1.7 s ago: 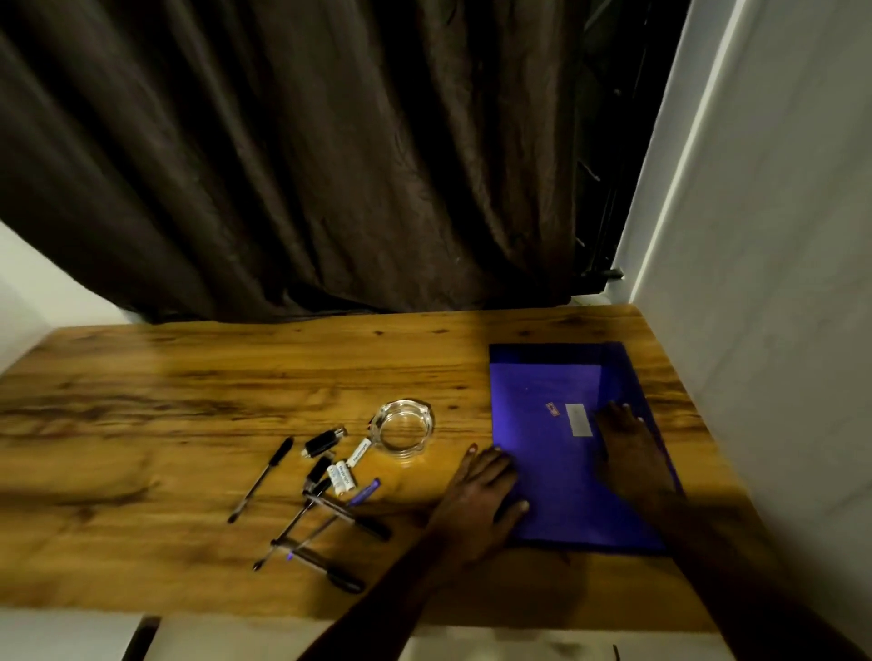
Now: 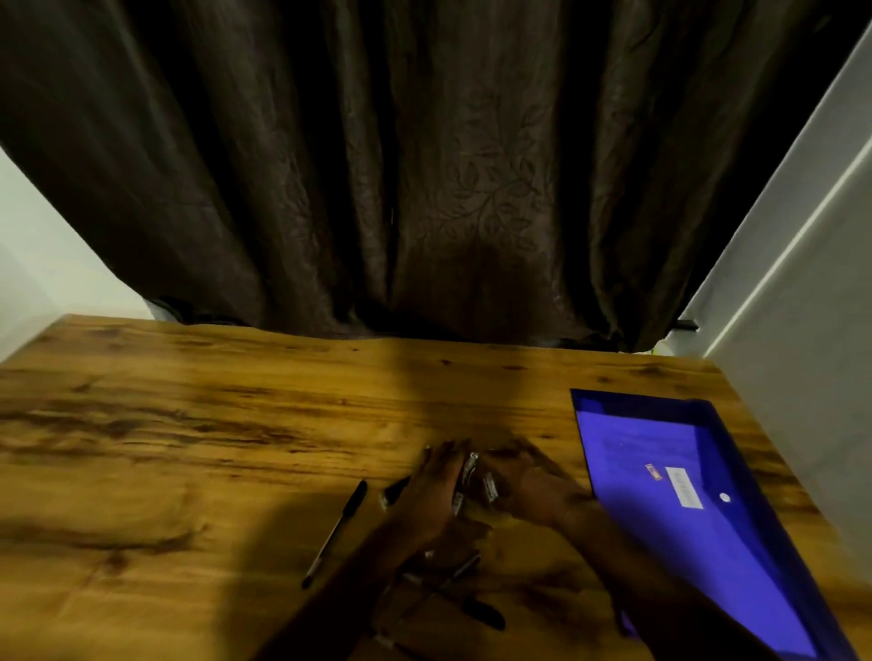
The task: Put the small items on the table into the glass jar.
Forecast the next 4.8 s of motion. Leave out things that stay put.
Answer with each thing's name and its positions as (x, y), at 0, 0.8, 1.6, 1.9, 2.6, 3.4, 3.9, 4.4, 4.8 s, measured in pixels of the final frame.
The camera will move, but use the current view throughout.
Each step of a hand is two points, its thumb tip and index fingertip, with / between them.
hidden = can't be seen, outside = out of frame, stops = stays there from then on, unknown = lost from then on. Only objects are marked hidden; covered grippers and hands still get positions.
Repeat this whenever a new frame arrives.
small white battery: (422, 538) (422, 538) (422, 538) (422, 538) (449, 526) (480, 487) (490, 491) stops
small white battery: hidden (454, 508) (500, 489) (514, 487) stops
small white battery: (490, 487) hidden (536, 487) stops
small black and red item: hidden (421, 484) (455, 481) (452, 469) (459, 469) (455, 471) (461, 472) (478, 452) (491, 435)
left hand: (498, 527)/(463, 437) (420, 485)/(440, 434) (482, 503)/(485, 448) (469, 490)/(485, 455) (475, 483)/(489, 460) (475, 510)/(471, 450) (474, 501)/(447, 415) (479, 497)/(435, 410) (482, 503)/(450, 419)
right hand: (493, 499)/(474, 447) (449, 498)/(446, 499) (494, 483)/(506, 447) (464, 512)/(458, 507) (458, 543)/(441, 504) (467, 503)/(472, 446) (459, 452)/(465, 443) (448, 457)/(452, 431) (482, 454)/(482, 424)

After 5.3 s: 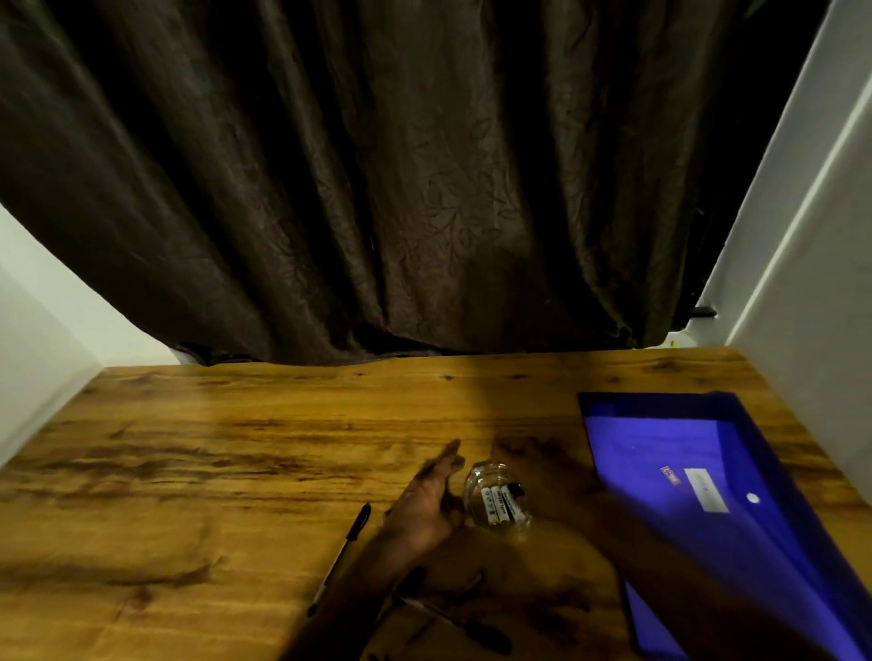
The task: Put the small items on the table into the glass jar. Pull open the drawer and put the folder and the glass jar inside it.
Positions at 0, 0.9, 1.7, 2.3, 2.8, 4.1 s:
round glass jar: (499, 497) (524, 505) (561, 519) stops
left hand: (469, 522)/(460, 441) (497, 526)/(495, 459) (539, 546)/(525, 476) (549, 572)/(533, 493) outside outside
right hand: (514, 493)/(494, 446) (538, 508)/(518, 464) (582, 521)/(552, 474) (593, 540)/(563, 493) outside/(644, 621) outside

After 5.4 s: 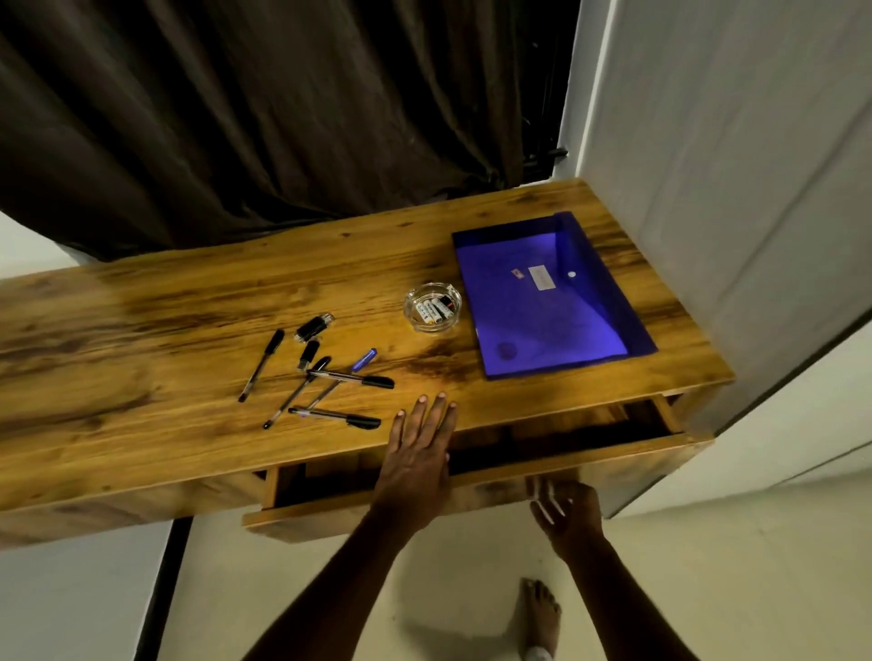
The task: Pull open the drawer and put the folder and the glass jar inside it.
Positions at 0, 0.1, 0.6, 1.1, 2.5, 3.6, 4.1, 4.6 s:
purple plastic folder: (545, 293) (545, 293) (545, 293) (545, 293) (542, 295) (661, 494) (761, 624) (611, 550)
wooden drawer: (477, 484) (475, 484) (477, 502) (505, 524) (459, 528) stops
left hand: (442, 454)/(447, 403) (438, 470)/(444, 413) (437, 507)/(421, 439) (309, 525)/(253, 496) (395, 428)/(405, 415) (586, 535)/(574, 529) (639, 660)/outside (519, 574)/(509, 566)
right hand: (558, 485)/(555, 487) (586, 466)/(599, 480) (549, 488)/(558, 505) (478, 597)/(501, 561) (603, 327)/(631, 310) (845, 567)/(785, 463) outside (756, 628)/(723, 540)

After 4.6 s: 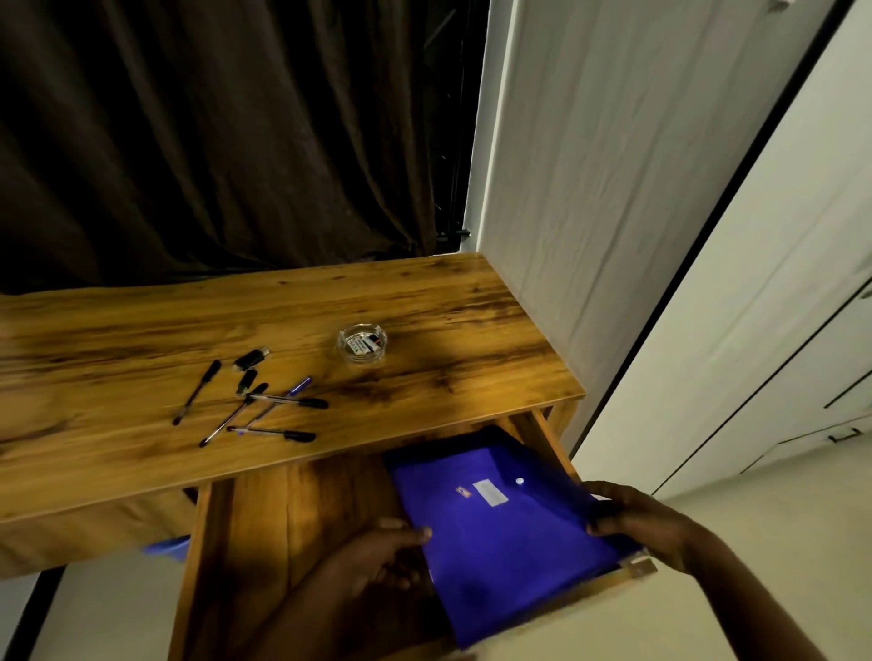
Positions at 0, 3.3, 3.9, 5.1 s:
purple plastic folder: (504, 525) (473, 517) stops
round glass jar: (362, 342) (374, 366) (371, 492) (361, 468)
left hand: (433, 541)/(426, 543) (201, 526)/(176, 498) (205, 535)/(189, 523) (199, 531)/(185, 513)
right hand: (587, 538)/(572, 493) (362, 399)/(372, 361) (372, 534)/(361, 479) (349, 493)/(358, 479)

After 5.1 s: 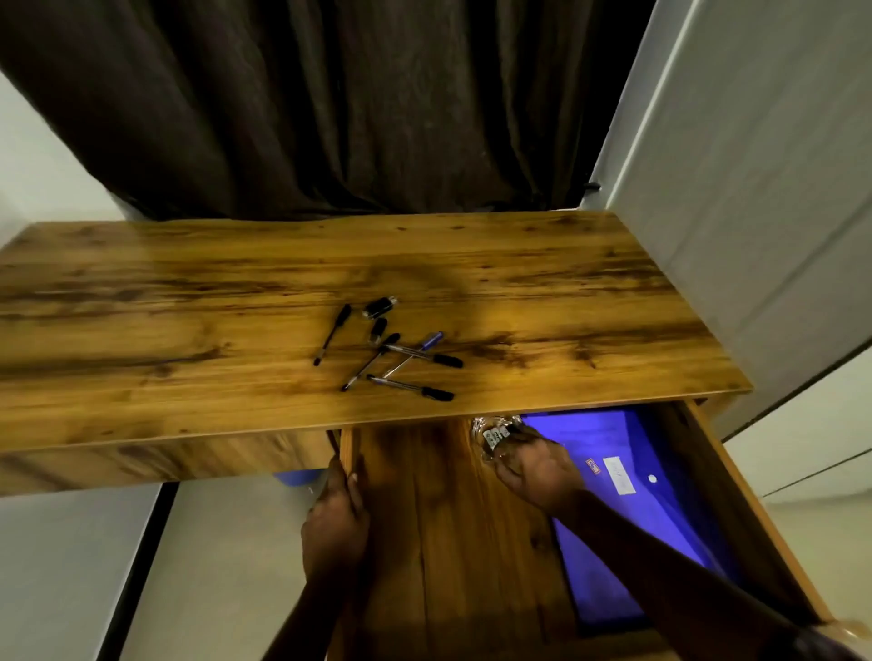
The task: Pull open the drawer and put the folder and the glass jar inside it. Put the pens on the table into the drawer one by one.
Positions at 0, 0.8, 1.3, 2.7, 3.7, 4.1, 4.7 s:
black-capped pen: (411, 387) (421, 384) (443, 487) (361, 608) (359, 617) stops
black-capped pen: (425, 354) (425, 354) (425, 354) (425, 354) (416, 355) (416, 381) (418, 572)
left hand: (353, 476)/(334, 455) (346, 479)/(330, 453) (345, 476)/(345, 476) (344, 477)/(344, 482) (339, 474)/(341, 467) (339, 476)/(343, 479) (340, 480)/(343, 482)
right hand: (493, 461)/(494, 445) (443, 396)/(443, 387) (465, 460)/(459, 444) (364, 550)/(367, 527) (438, 368)/(442, 356) (442, 365)/(442, 350) (420, 535)/(412, 517)

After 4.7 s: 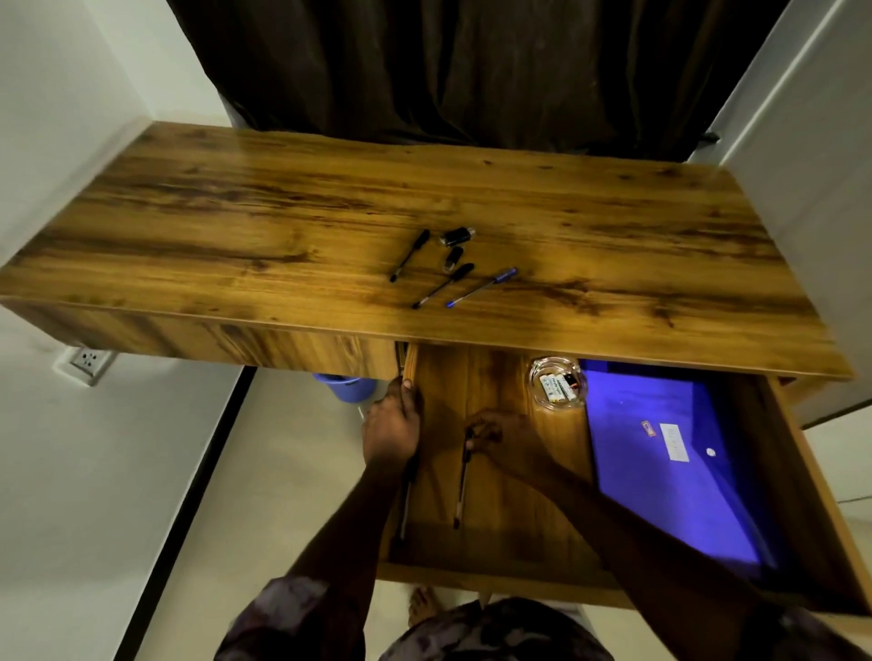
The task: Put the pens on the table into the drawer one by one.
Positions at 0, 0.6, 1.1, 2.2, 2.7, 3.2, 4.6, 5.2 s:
black-capped pen: (463, 477) (454, 506) (451, 503) stops
blue-capped pen: (482, 288) (482, 288) (482, 288) (483, 303) (510, 361) (504, 488) (501, 499) (501, 499)
right hand: (469, 447)/(465, 430) (461, 472)/(452, 452) (459, 474)/(453, 444) (523, 299)/(514, 290) (557, 345)/(545, 337) (518, 446)/(510, 432) (498, 405)/(491, 408) (478, 290)/(461, 267)

